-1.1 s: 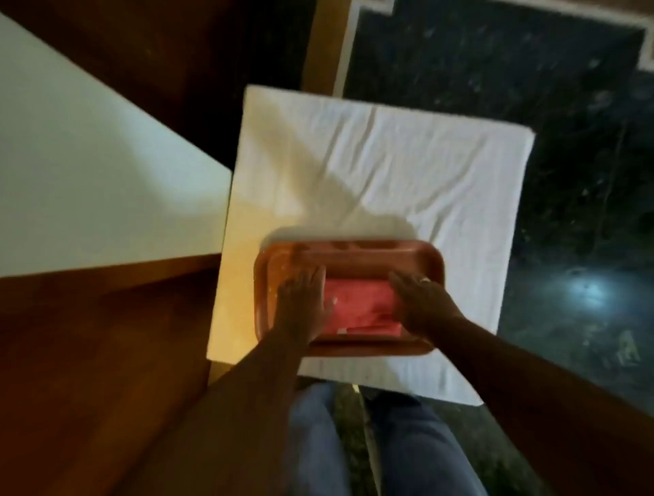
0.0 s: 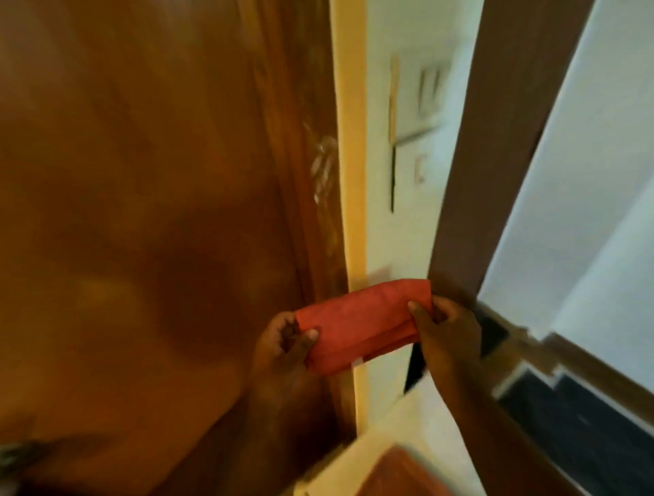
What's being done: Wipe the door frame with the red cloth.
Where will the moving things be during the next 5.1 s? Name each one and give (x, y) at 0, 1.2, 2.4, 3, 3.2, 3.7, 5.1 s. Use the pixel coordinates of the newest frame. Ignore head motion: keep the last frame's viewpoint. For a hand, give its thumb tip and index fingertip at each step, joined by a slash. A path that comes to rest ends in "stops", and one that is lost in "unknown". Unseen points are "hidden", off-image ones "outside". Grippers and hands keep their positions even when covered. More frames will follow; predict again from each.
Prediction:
red cloth: (363, 324) (314, 85) (294, 29) outside outside hidden hidden
left hand: (316, 336)/(310, 325) outside outside unknown
right hand: (412, 300)/(415, 305) (285, 140)/(322, 82) (245, 95)/(307, 11) outside outside unknown

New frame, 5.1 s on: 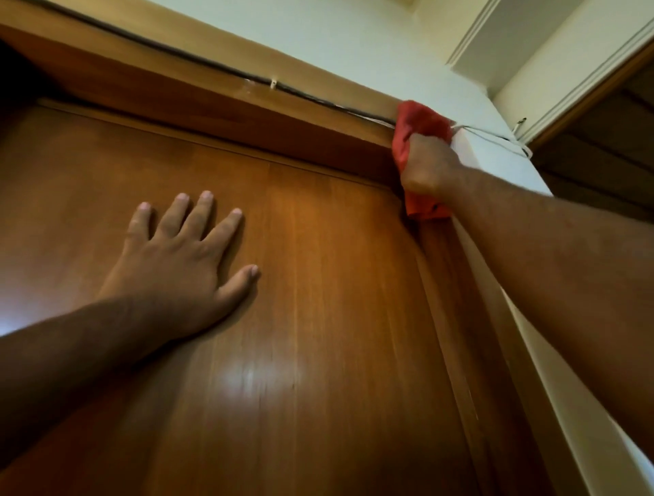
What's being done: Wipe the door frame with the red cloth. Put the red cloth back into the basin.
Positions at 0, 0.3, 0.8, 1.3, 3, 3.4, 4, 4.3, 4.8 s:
red cloth: (419, 153) (294, 117) (253, 105) (123, 69) (471, 289) outside hidden hidden hidden
left hand: (258, 262)/(238, 200) (109, 262)/(58, 187) (80, 256)/(37, 179) (82, 256)/(43, 182) outside/(348, 397) (376, 485)/(340, 393) outside unknown
right hand: (410, 183)/(412, 158) (287, 154)/(288, 92) (262, 155)/(253, 83) (123, 129)/(85, 19) (465, 323)/(477, 259) outside outside unknown

